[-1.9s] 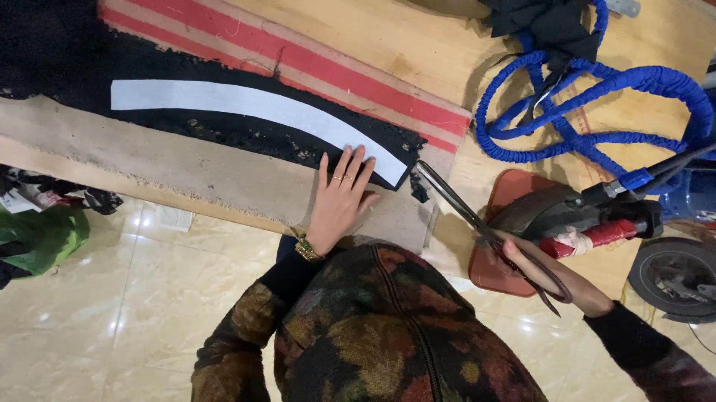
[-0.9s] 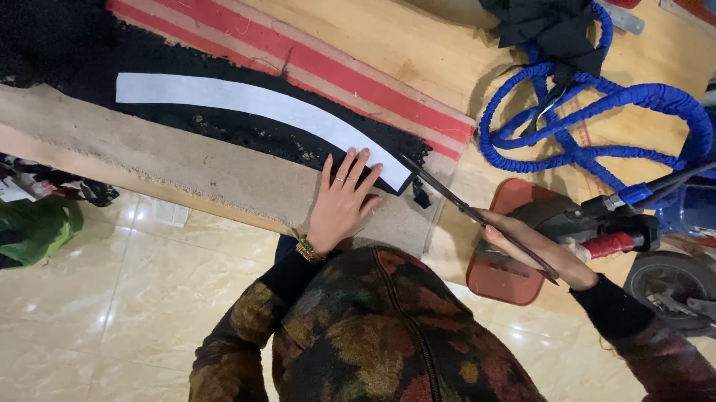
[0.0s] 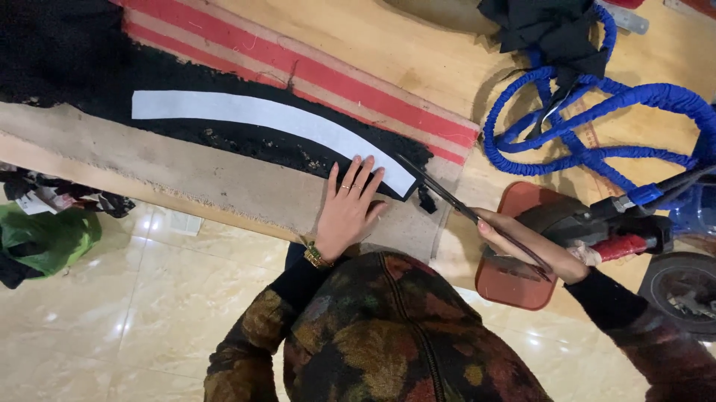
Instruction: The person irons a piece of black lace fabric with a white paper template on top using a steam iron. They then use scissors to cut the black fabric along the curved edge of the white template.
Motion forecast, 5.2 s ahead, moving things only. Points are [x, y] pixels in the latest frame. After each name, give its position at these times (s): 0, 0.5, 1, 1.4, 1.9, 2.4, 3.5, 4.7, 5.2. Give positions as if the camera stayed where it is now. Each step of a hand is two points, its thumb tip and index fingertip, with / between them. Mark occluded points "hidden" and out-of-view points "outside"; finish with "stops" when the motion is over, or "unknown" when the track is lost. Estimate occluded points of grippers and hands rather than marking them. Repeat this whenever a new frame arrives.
large tailor's scissors: [472, 216] [465, 210] [463, 210] [459, 202] [435, 185] [432, 181] [410, 166] [388, 149] [380, 145]
left hand: [387, 202]/[385, 170] [388, 203]/[384, 170] [388, 202]/[382, 169] [379, 177]/[364, 145] [361, 161]/[347, 133] [359, 161]/[346, 132] [325, 150]/[307, 125] [323, 149]/[298, 120] [322, 149]/[298, 121]
right hand: [476, 216]/[454, 220] [468, 209]/[448, 224] [462, 211]/[441, 219] [465, 199]/[454, 225] [438, 186]/[420, 192] [435, 191]/[428, 193] [414, 177]/[408, 185] [379, 152]/[389, 154] [357, 148]/[374, 154]

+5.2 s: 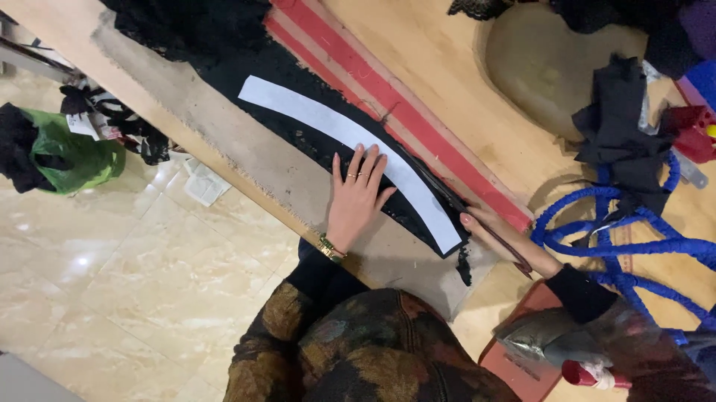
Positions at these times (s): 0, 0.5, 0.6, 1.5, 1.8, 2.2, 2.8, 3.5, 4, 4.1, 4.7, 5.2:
large tailor's scissors: [461, 208] [451, 192] [449, 191] [448, 185] [438, 173] [438, 176] [439, 174] [422, 154] [418, 151] [418, 152] [420, 149] [391, 130]
left hand: [397, 187]/[386, 156] [364, 163]/[350, 136] [363, 162]/[350, 135] [363, 162]/[350, 134] [363, 161]/[348, 132] [361, 161]/[347, 131] [360, 161]/[346, 131] [321, 134]/[305, 109] [319, 135]/[305, 110] [319, 134]/[305, 110] [317, 135]/[301, 108] [318, 135]/[299, 106]
right hand: [446, 205]/[445, 210] [453, 200]/[448, 198] [451, 197]/[447, 193] [449, 186]/[448, 207] [436, 174]/[439, 191] [429, 183]/[435, 177] [437, 177]/[451, 201] [412, 161]/[421, 155] [415, 152]/[431, 175] [416, 153]/[433, 175] [416, 158]/[416, 158] [388, 136]/[386, 140]

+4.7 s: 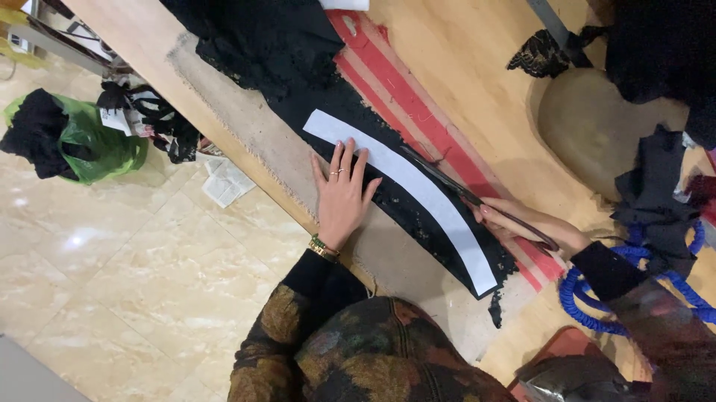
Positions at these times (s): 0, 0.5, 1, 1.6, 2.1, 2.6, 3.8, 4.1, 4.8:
large tailor's scissors: [474, 200] [453, 181] [452, 179] [445, 176] [434, 171] [437, 170] [416, 152] [415, 151] [394, 139]
left hand: [381, 177]/[367, 150] [381, 177]/[364, 147] [379, 177]/[363, 146] [353, 158]/[332, 129] [352, 157]/[333, 129] [350, 158]/[332, 129] [348, 158]/[327, 128] stops
right hand: [474, 211]/[466, 205] [454, 190]/[442, 187] [452, 186]/[463, 207] [448, 179]/[448, 198] [432, 175]/[440, 193] [427, 176]/[438, 196] [415, 153]/[421, 172] [412, 153]/[434, 172] [389, 142]/[397, 155]

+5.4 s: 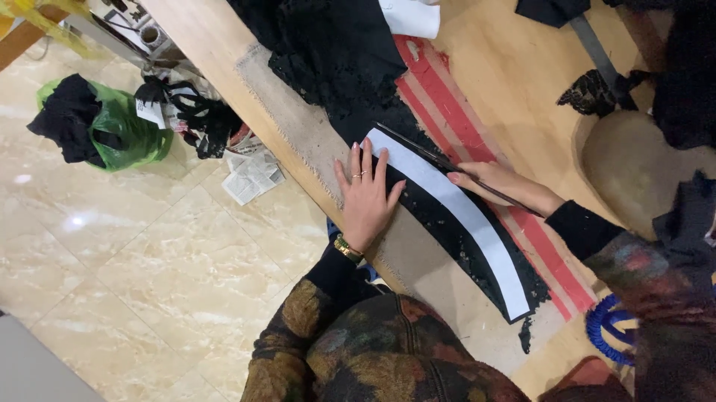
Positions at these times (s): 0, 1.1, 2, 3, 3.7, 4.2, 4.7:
large tailor's scissors: [453, 169] [399, 311] [332, 248] [317, 176] [322, 183] [343, 231] [367, 235]
large black lace fabric: [328, 54] [328, 54] [328, 54] outside outside outside outside
left hand: [406, 181]/[387, 151] [325, 159]/[325, 148] [312, 175]/[327, 187] [337, 122]/[355, 117] [336, 114]/[354, 112] [382, 85]/[403, 59] [413, 72]/[430, 52]
right hand: [447, 174]/[458, 186] [411, 325]/[385, 316] [345, 270]/[312, 257] [323, 179]/[307, 170] [327, 187]/[298, 188] [342, 241]/[322, 228] [376, 256]/[352, 228]

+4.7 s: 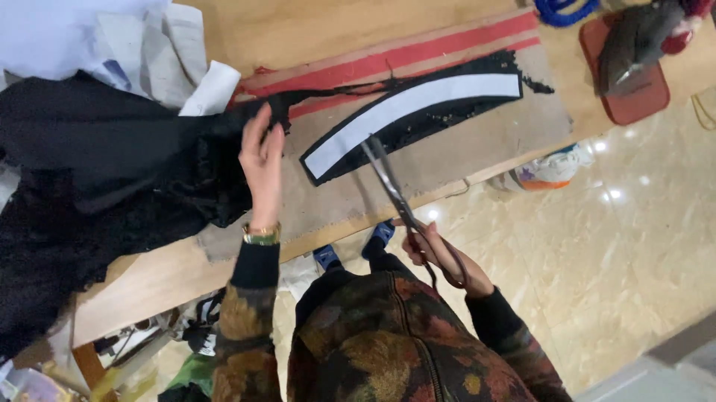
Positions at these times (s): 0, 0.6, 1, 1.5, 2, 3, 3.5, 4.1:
large tailor's scissors: [408, 218] [363, 185] [346, 178] [346, 174] [485, 157] [570, 174] [589, 179] [605, 188]
large black lace fabric: [112, 173] [110, 190] [110, 190] [109, 188] [141, 184] stops
long black lace offcut strip: [397, 83] [397, 83] [397, 83] [397, 83] [412, 85] [437, 29] [486, 97] [486, 110]
small black lace scrap: [538, 86] [538, 86] [538, 86] [538, 86] [538, 86] [538, 86] [538, 86] [557, 90]
left hand: [282, 130]/[269, 108] [320, 184]/[310, 165] [327, 187]/[318, 169] [313, 181]/[305, 163] [367, 105]/[362, 87] [425, 1]/[425, 5] [605, 45]/[604, 35] [580, 89]/[578, 85]
right hand: [430, 219]/[396, 227] [372, 164]/[359, 206] [339, 153]/[329, 199] [353, 162]/[331, 184] [497, 164]/[463, 160] [586, 183]/[550, 174] [610, 182]/[566, 176] [624, 195]/[579, 184]

